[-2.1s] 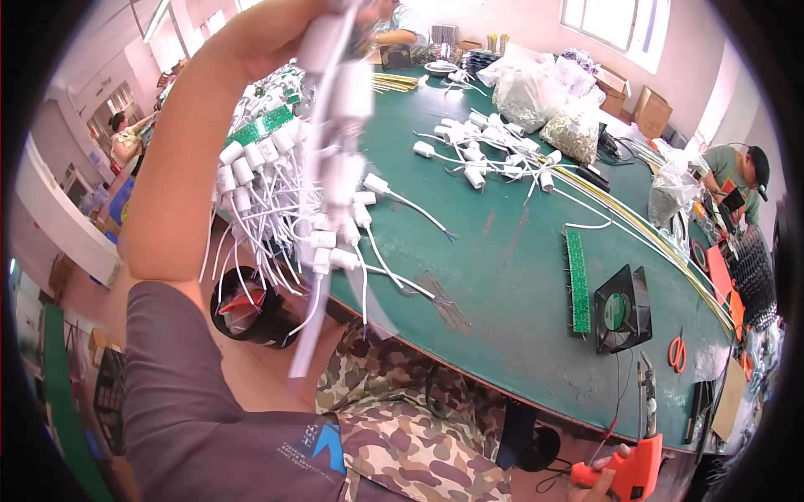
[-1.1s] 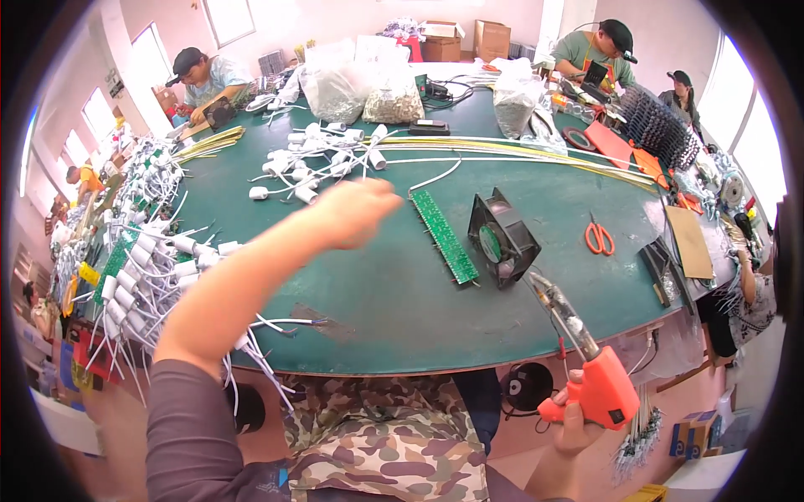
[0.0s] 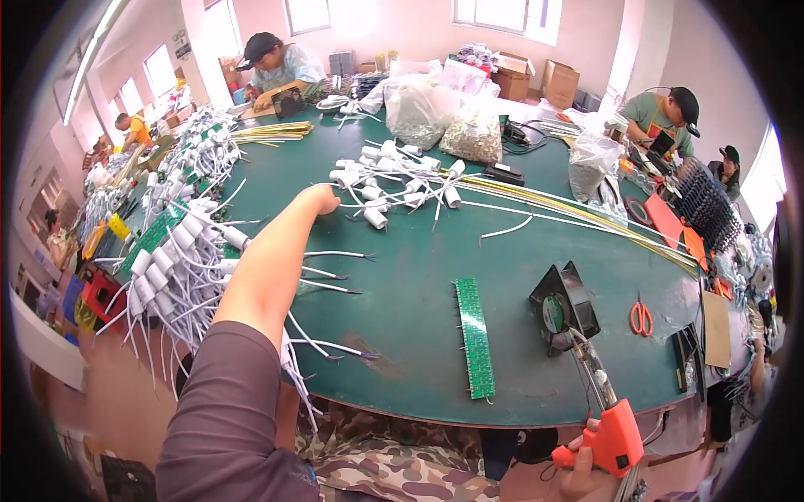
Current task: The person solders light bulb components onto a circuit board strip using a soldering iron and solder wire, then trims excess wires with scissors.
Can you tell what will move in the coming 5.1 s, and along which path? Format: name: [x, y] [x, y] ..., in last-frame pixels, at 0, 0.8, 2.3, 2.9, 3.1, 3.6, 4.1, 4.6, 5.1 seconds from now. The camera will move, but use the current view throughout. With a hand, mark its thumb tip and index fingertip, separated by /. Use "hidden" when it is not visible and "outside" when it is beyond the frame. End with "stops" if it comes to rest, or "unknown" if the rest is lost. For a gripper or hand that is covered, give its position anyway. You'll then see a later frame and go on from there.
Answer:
orange soldering gun: [614, 435] [591, 453] [569, 370] [544, 347] [539, 345] [536, 347] [535, 348] [547, 349] [547, 350]
white socket with cable: [329, 201] [464, 272] [443, 297] [442, 298] [442, 298] [442, 298] [442, 297] [441, 297] hidden
left hand: [334, 205]/[327, 199] [464, 283]/[462, 263] [449, 307]/[449, 303] stops
right hand: [587, 446]/[601, 421] [555, 472]/[572, 444] [545, 402]/[562, 367] [524, 378]/[533, 353] [520, 376]/[528, 351] [519, 377]/[527, 352] [518, 379]/[529, 352] [524, 380]/[537, 351] [525, 382]/[537, 354]

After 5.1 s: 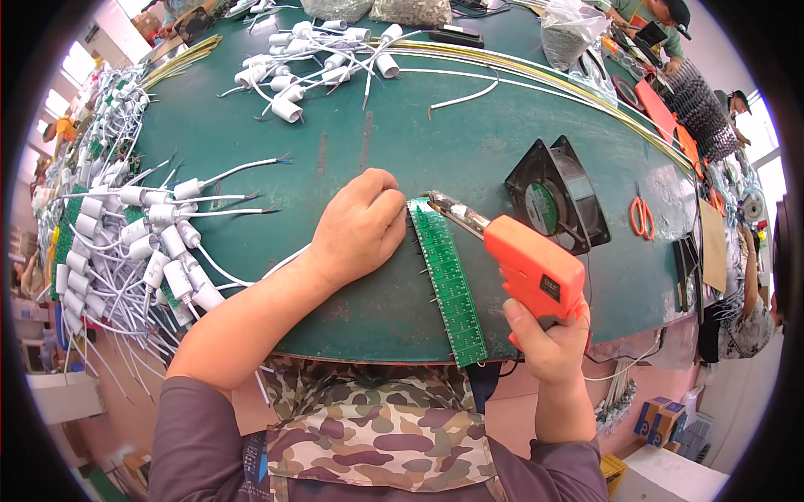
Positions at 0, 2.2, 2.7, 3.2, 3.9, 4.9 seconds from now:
orange soldering gun: [534, 262] [545, 278] [561, 306] [594, 323] [614, 318] [627, 331]
white socket with cable: hidden hidden [382, 205] [385, 177] [396, 176] [430, 176]
left hand: [399, 213]/[396, 207] [401, 211]/[398, 207] [369, 218]/[380, 186] [386, 197]/[401, 187] [394, 200]/[418, 187] [413, 182]/[427, 165]
right hand: [507, 307]/[521, 267] [515, 318]/[529, 282] [527, 343]/[542, 314] [557, 356]/[579, 318] [576, 348]/[595, 311] [588, 356]/[610, 319]

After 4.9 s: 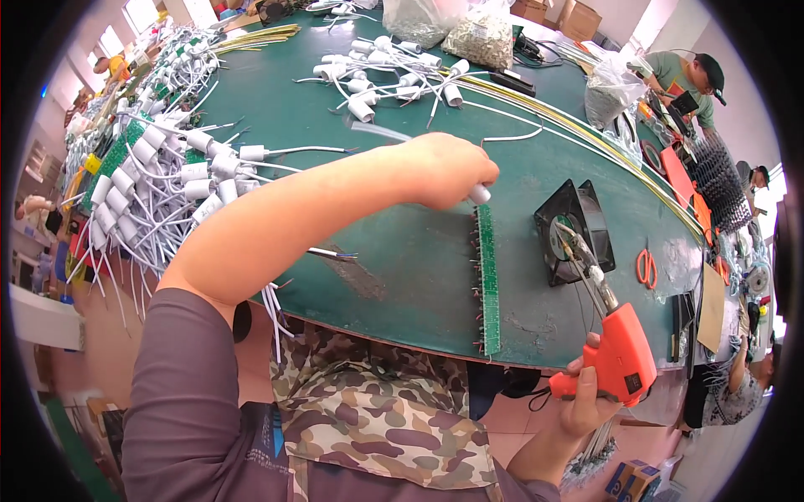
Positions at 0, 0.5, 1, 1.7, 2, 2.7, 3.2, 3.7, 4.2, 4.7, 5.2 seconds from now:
orange soldering gun: [622, 351] [614, 348] [610, 344] [598, 345] [579, 349] [558, 331] [556, 320] [545, 326] [546, 323] [557, 324] [557, 321]
white socket with cable: [477, 193] [440, 192] [428, 192] stops
white socket with cable: [361, 110] [361, 110] [358, 107] [404, 194] [414, 219] [417, 223] [422, 224] [423, 230] [424, 230] [415, 221] [417, 225]
left hand: [460, 197]/[474, 186] [429, 202]/[440, 200] [372, 125]/[390, 116] [413, 206]/[419, 189] [420, 226]/[425, 214] [429, 225]/[425, 217] [433, 230]/[430, 223] [433, 233]/[433, 225] [434, 233]/[434, 225] [424, 223]/[421, 214] [427, 228]/[421, 221]
right hand: [586, 370]/[608, 340] [579, 367]/[601, 337] [578, 364]/[596, 335] [559, 370]/[579, 336] [543, 370]/[563, 344] [522, 362]/[542, 327] [521, 349]/[540, 317] [509, 354]/[527, 324] [511, 350]/[526, 325] [519, 352]/[537, 321] [523, 346]/[537, 315]

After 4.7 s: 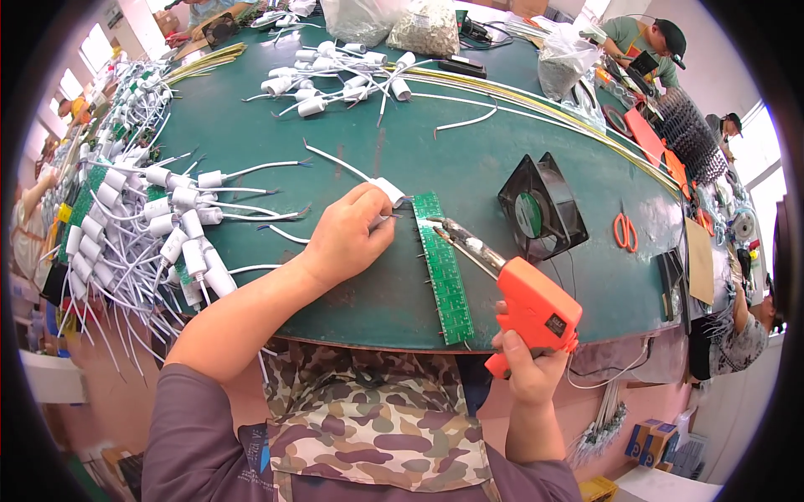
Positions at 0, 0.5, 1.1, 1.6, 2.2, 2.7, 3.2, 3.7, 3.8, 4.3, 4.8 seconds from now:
orange soldering gun: [538, 305] [536, 302] [510, 265] [532, 266] [519, 323] [545, 297] [520, 281] [508, 276] stops
white socket with cable: [376, 222] [378, 225] [428, 298] [461, 299] [406, 212] hidden hidden hidden hidden hidden hidden
left hand: [387, 223]/[382, 214] [391, 226]/[383, 221] [447, 312]/[445, 297] [458, 309]/[456, 298] [415, 225]/[409, 216] [392, 221]/[390, 213] [396, 225]/[400, 218] stops
right hand: [502, 339]/[516, 305] [505, 332]/[515, 298] [464, 315]/[494, 266] [493, 298]/[509, 261] [472, 350]/[503, 307] [508, 336]/[523, 290] [492, 321]/[503, 284] [486, 315]/[493, 280] [483, 315]/[492, 281] [482, 315]/[495, 276] [482, 316]/[497, 273]

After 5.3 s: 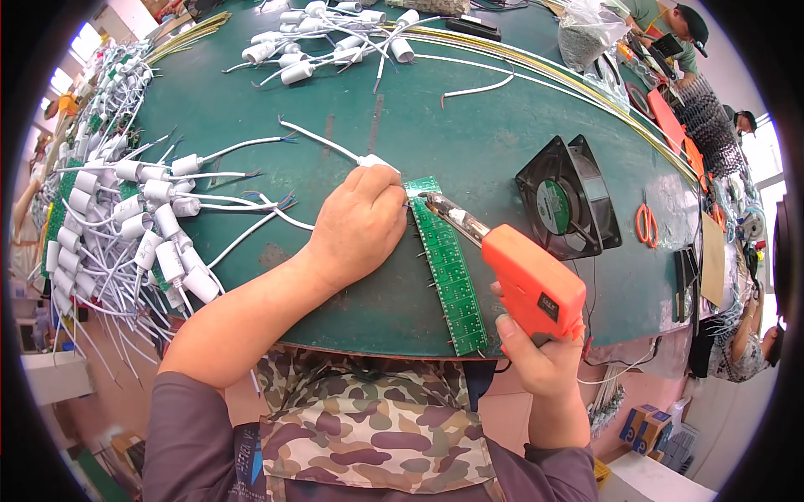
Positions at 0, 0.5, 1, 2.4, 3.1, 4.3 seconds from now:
orange soldering gun: [534, 279] [536, 280] [535, 278] [541, 280] [569, 297] [591, 305]
white socket with cable: hidden hidden hidden hidden [382, 212] [394, 201]
left hand: [397, 209]/[398, 201] [397, 213]/[398, 202] [399, 214]/[396, 207] [400, 208]/[397, 203] [373, 227]/[373, 198] [301, 84]/[313, 69]
right hand: [506, 325]/[520, 273] [502, 323]/[520, 280] [502, 320]/[521, 276] [509, 322]/[526, 277] [528, 341]/[554, 292] [551, 343]/[575, 302]

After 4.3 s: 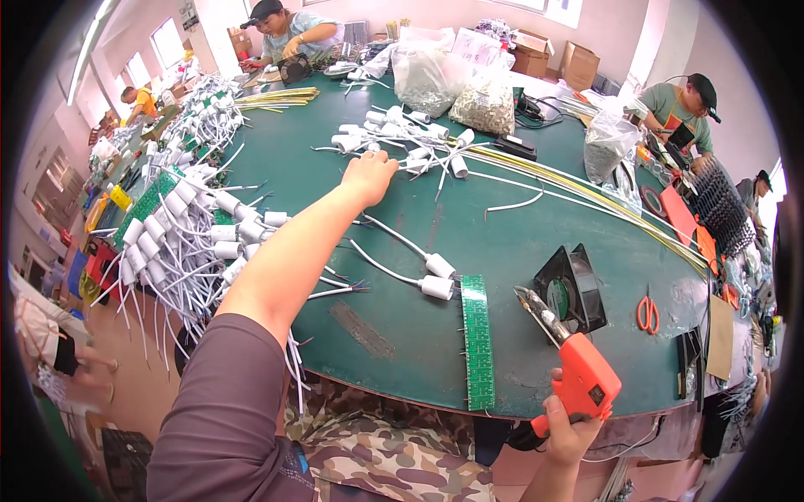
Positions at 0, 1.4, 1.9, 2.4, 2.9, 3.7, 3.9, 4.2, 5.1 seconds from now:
orange soldering gun: [585, 374] [586, 363] [549, 345] [527, 348] [578, 365] [575, 361] [566, 363] [552, 368] [539, 366]
white socket with cable: [373, 163] [440, 331] [476, 375] [462, 380] [438, 315] [441, 297] stops
left hand: [378, 179]/[388, 168] [440, 348]/[445, 319] [476, 391]/[489, 361] [470, 377]/[482, 367] [443, 312]/[448, 308] [444, 305]/[449, 299] stops
right hand: [550, 404]/[573, 372] [549, 395]/[551, 365] [495, 379]/[513, 353] [487, 376]/[540, 332] [522, 396]/[538, 366] [539, 394]/[551, 357] [535, 397]/[548, 360] [523, 397]/[534, 370] [513, 398]/[523, 371]

